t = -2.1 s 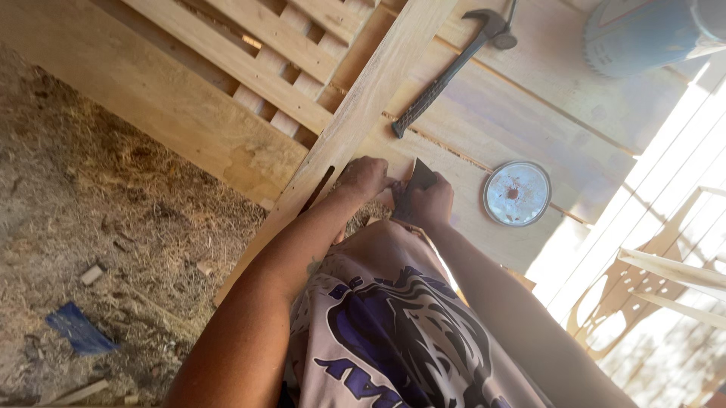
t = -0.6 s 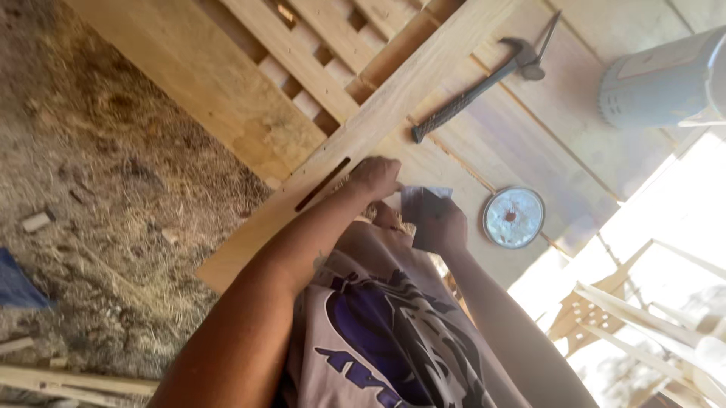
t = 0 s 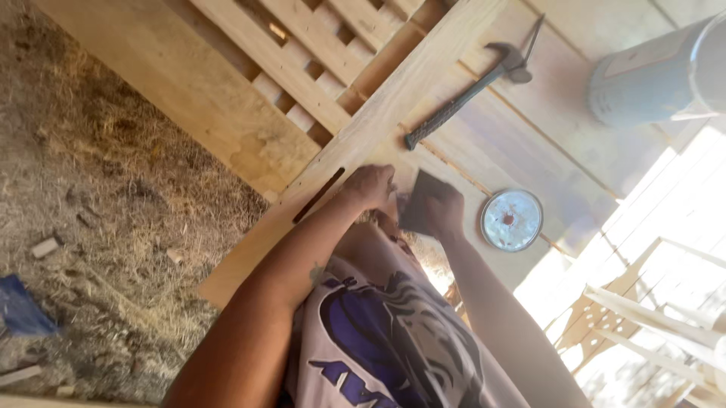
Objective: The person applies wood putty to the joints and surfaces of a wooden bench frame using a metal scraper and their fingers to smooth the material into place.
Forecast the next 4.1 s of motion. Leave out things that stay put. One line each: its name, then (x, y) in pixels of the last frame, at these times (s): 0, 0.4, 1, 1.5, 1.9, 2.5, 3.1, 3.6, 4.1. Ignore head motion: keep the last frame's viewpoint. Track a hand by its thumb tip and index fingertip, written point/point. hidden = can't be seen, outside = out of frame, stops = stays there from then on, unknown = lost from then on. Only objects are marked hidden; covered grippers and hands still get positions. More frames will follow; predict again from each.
dark metal scraper: (424, 203) (411, 199) (435, 226) (428, 188) (436, 233) (430, 222) (440, 227) (420, 187) (422, 228)
left hand: (395, 188)/(387, 181) (399, 178)/(393, 173) (380, 187)/(384, 194) (374, 192)/(381, 184) (400, 218)/(401, 195) (386, 220)/(398, 195) (378, 221)/(395, 196) (388, 224)/(395, 193) (393, 250)/(407, 238)
right hand: (426, 194)/(429, 187) (401, 192)/(419, 190) (437, 213)/(444, 212) (431, 186)/(431, 185) (430, 224)/(436, 221) (431, 209)/(436, 206) (438, 222)/(447, 217) (422, 175)/(427, 170) (432, 235)/(417, 218)

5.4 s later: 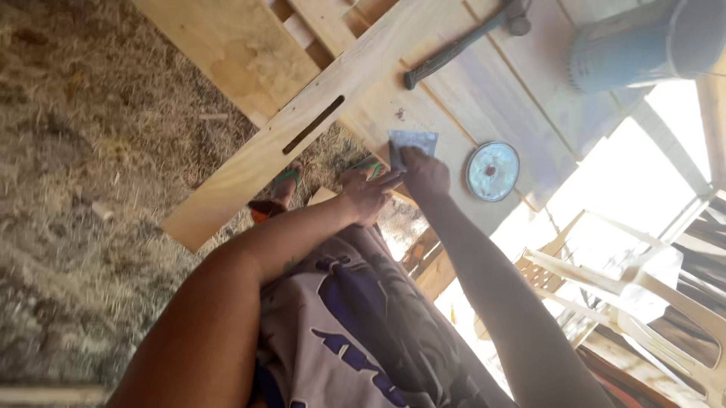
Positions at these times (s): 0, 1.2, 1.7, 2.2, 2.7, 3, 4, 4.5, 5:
dark metal scraper: (405, 159) (410, 158) (423, 175) (427, 147) (434, 140) (439, 140) (415, 182) (412, 169) (415, 137)
putty-stained metal scraper: (413, 147) (414, 148) (416, 152) (412, 145) (412, 146) (413, 153) (403, 145) (403, 140) (399, 136)
left hand: (371, 212)/(389, 193) (389, 215)/(399, 199) (387, 216)/(396, 198) (387, 213)/(397, 194) (398, 212)/(406, 195) (388, 216)/(396, 202) (388, 197)/(402, 168) (383, 194)/(409, 158) (371, 191)/(403, 165)
right hand: (407, 163)/(402, 151) (418, 168)/(415, 152) (425, 185)/(423, 172) (429, 158)/(430, 147) (437, 151)/(436, 146) (443, 153)/(443, 146) (415, 190)/(408, 171) (412, 173)/(408, 154) (422, 142)/(419, 131)

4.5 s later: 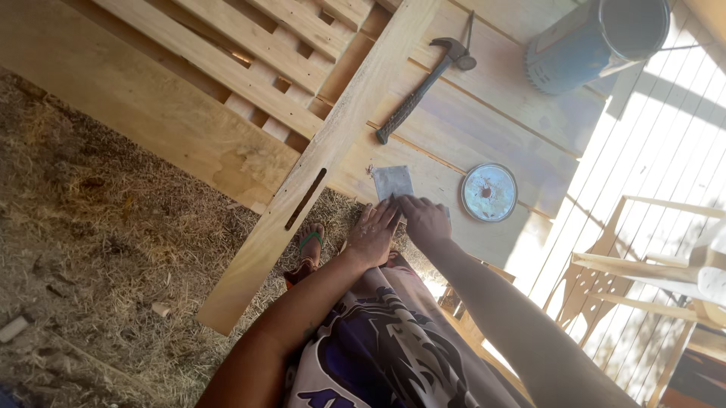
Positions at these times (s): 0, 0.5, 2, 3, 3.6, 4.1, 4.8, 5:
dark metal scraper: (408, 206) (404, 177) (392, 179) (392, 180) (467, 201) (474, 217) (417, 276) (411, 329)
putty-stained metal scraper: (392, 184) (389, 180) (387, 192) (386, 195) (406, 194) (400, 214) (363, 367) (329, 346)
left hand: (390, 236)/(402, 198) (379, 237)/(400, 205) (374, 251)/(383, 228) (388, 257)/(385, 210) (399, 216)/(399, 181) (401, 216)/(402, 213) (359, 386)/(354, 366) (336, 363)/(344, 362)
right hand: (409, 210)/(400, 194) (411, 179)/(407, 170) (392, 189)/(381, 172) (393, 191)/(375, 174) (468, 203)/(461, 179) (483, 204)/(457, 184) (414, 274)/(407, 246) (429, 342)/(417, 323)

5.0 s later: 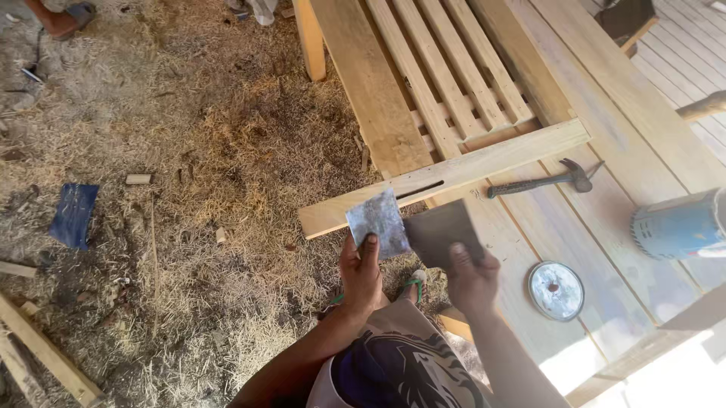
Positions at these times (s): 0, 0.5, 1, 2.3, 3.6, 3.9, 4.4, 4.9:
dark metal scraper: (444, 235) (474, 219) (426, 246) (416, 221) (462, 222) (441, 264) (434, 267) (482, 223)
putty-stained metal scraper: (378, 224) (352, 240) (360, 261) (397, 219) (428, 259) (393, 229) (397, 208) (440, 283)
left hand: (373, 239)/(375, 246) (346, 251)/(344, 235) (345, 261)/(346, 252) (384, 238)/(401, 211) (409, 232)/(417, 224) (373, 213)/(381, 202) (376, 201)/(380, 183) (440, 272)/(453, 266)
right hand: (451, 248)/(449, 236) (473, 218)/(473, 216) (433, 231)/(435, 236) (418, 235)/(412, 213) (491, 172)/(447, 160) (440, 235)/(438, 222) (450, 281)/(443, 260) (480, 238)/(482, 209)

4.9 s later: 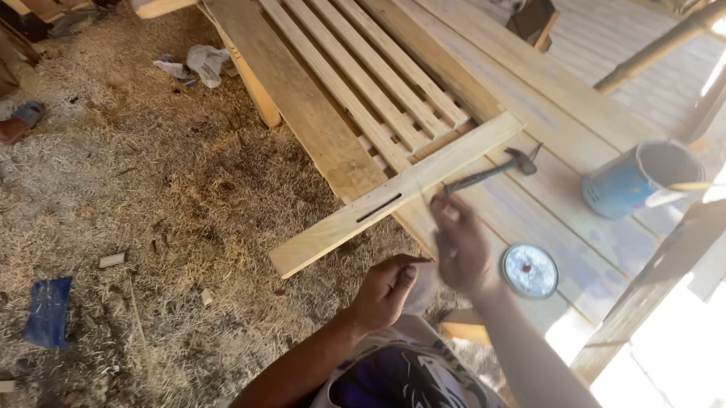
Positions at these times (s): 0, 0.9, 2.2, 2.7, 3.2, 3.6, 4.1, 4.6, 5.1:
dark metal scraper: (437, 215) (369, 289) (396, 286) (388, 279) (386, 280) (398, 259) (389, 293) (398, 292) (394, 253)
putty-stained metal scraper: (417, 283) (365, 229) (389, 234) (374, 221) (387, 223) (387, 226) (381, 239) (383, 238) (389, 231)
left hand: (414, 272)/(426, 264) (329, 206)/(371, 183) (364, 254)/(418, 208) (349, 226)/(383, 177) (361, 268)/(413, 194) (395, 267)/(394, 188) (397, 280)/(404, 241) (404, 281)/(406, 243) (378, 282)/(399, 192)
right hand: (439, 230)/(432, 203) (380, 304)/(357, 269) (392, 281)/(387, 251) (389, 275)/(377, 242) (388, 280)/(380, 243) (395, 265)/(387, 230) (385, 295)/(379, 259) (379, 294)/(381, 255) (391, 262)/(394, 223)

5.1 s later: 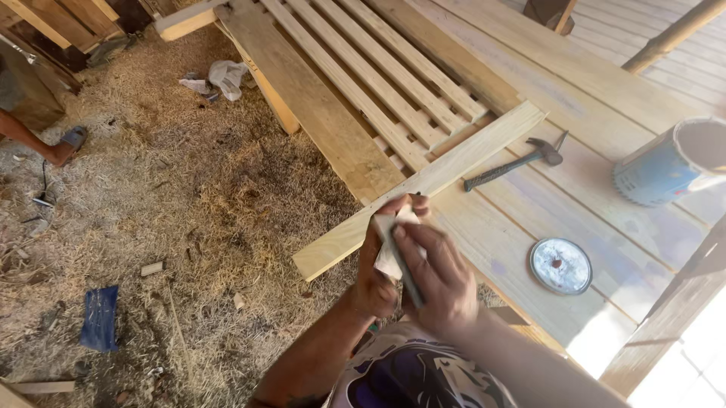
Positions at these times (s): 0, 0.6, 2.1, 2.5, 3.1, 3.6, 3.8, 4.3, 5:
dark metal scraper: (402, 263) (387, 277) (466, 233) (426, 223) (451, 215) (436, 239) (404, 274) (448, 223) (420, 239)
putty-stained metal scraper: (392, 241) (390, 218) (362, 244) (417, 262) (366, 233) (358, 230) (362, 224) (421, 256) (397, 237)
left hand: (382, 295)/(403, 200) (361, 227)/(394, 190) (353, 209)/(378, 196) (397, 235)/(399, 241) (355, 232)/(339, 210) (348, 232)/(334, 215) (344, 229)/(330, 211) (406, 246)/(402, 221) (394, 251)/(401, 225)
right hand: (400, 272)/(398, 233) (386, 273)/(381, 236) (476, 236)/(463, 216) (429, 193)/(418, 168) (471, 224)/(464, 207) (445, 254)/(439, 245) (424, 278)/(411, 267) (456, 159)/(421, 154) (425, 244)/(415, 216)

